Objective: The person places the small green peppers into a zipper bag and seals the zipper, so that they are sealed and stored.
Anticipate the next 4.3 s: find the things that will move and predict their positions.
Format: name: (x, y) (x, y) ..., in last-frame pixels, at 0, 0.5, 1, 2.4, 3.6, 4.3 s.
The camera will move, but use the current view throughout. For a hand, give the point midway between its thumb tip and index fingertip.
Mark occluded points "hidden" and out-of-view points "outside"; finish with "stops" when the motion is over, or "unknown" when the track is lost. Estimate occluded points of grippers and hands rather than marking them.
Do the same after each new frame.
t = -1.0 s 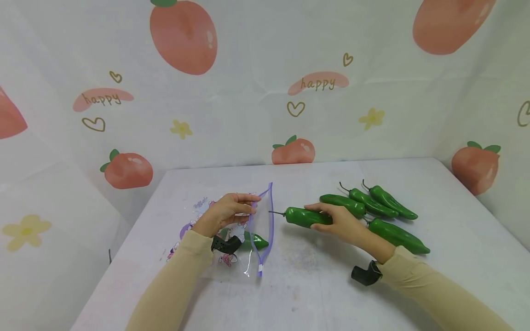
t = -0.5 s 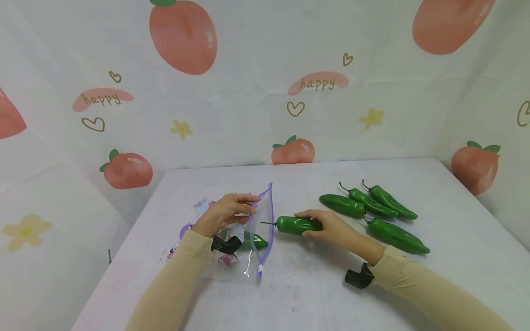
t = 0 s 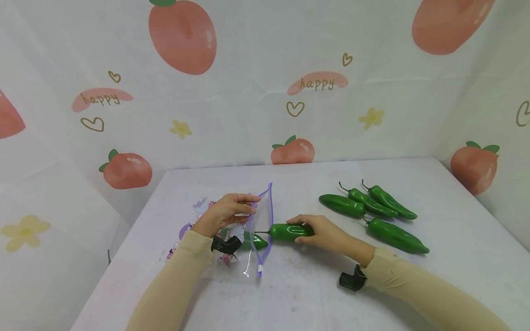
green pepper: (291, 233) (286, 237) (283, 242) (269, 238) (253, 241) (250, 245)
right hand: (289, 234) (284, 239) (285, 244) (276, 241) (259, 245) (261, 253)

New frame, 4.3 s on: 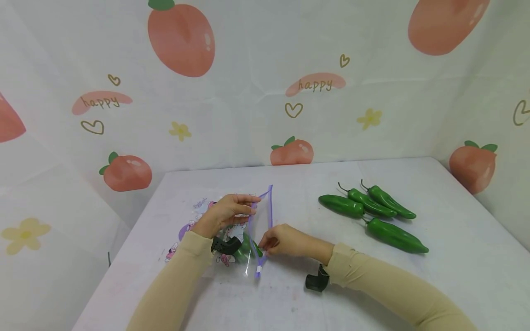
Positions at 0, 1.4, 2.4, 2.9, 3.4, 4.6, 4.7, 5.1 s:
right hand: (261, 254) (288, 214) (337, 198) (358, 209) (376, 218) (394, 236) stops

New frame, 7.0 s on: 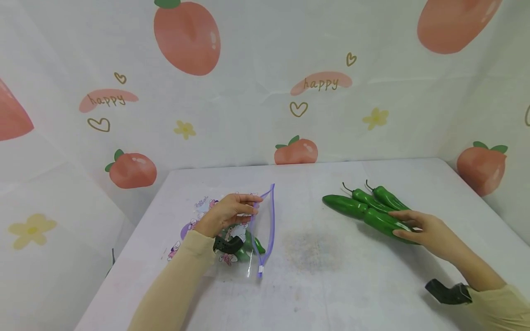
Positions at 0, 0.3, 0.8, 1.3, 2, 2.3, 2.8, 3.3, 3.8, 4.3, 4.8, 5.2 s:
large green pepper: (390, 225) (385, 225) (373, 225) (364, 226) (344, 229) (334, 232) (321, 240) (308, 242) (300, 244) (294, 245) (288, 247) (285, 248)
right hand: (391, 226) (385, 224) (374, 224) (364, 224) (344, 227) (334, 231) (320, 239) (308, 240) (299, 243) (291, 244) (286, 246) (285, 251)

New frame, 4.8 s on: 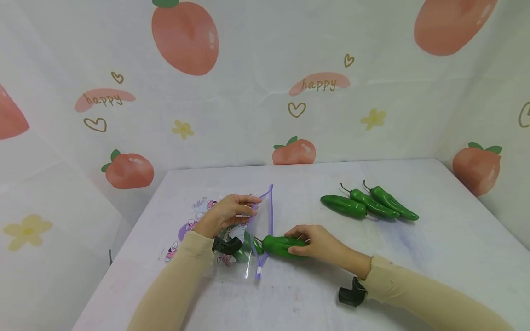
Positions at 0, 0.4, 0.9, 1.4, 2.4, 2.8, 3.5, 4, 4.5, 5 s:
large green pepper: (287, 247) (283, 248) (281, 247) (276, 246) (261, 241) (256, 240) (249, 240) stops
right hand: (284, 247) (284, 251) (284, 251) (281, 247) (270, 242) (264, 243) (260, 253) (260, 253) (269, 233) (291, 201)

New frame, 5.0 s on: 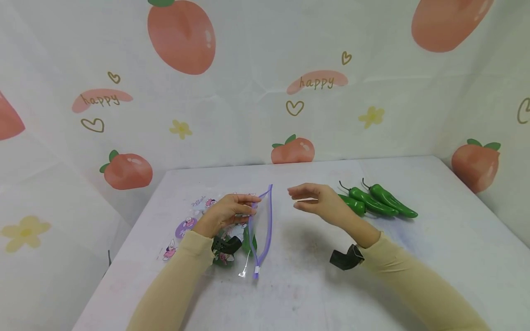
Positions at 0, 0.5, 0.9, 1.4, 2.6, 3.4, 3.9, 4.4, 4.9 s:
plump green pepper: (349, 204) (349, 204) (349, 204) (349, 204) (344, 204) (343, 203) (337, 197) (331, 194) (323, 200)
right hand: (289, 200) (321, 180) (336, 185) (344, 197) (347, 206) (345, 205) (341, 200) (337, 197) (328, 203)

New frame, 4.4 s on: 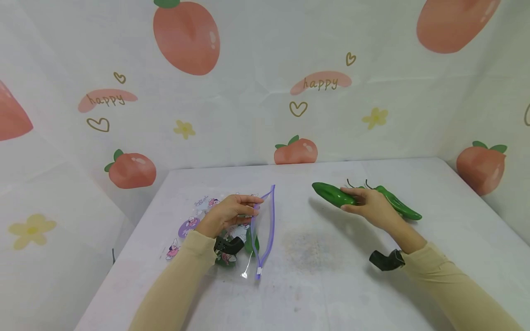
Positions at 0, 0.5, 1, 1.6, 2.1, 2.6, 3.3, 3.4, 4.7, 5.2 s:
plump green pepper: (335, 195) (326, 201) (317, 207) (304, 219) (294, 232) (287, 242) (280, 244) (279, 244) (263, 226) (259, 233)
right hand: (340, 198) (331, 204) (323, 211) (311, 223) (299, 237) (292, 246) (288, 250) (287, 249) (269, 232) (264, 236)

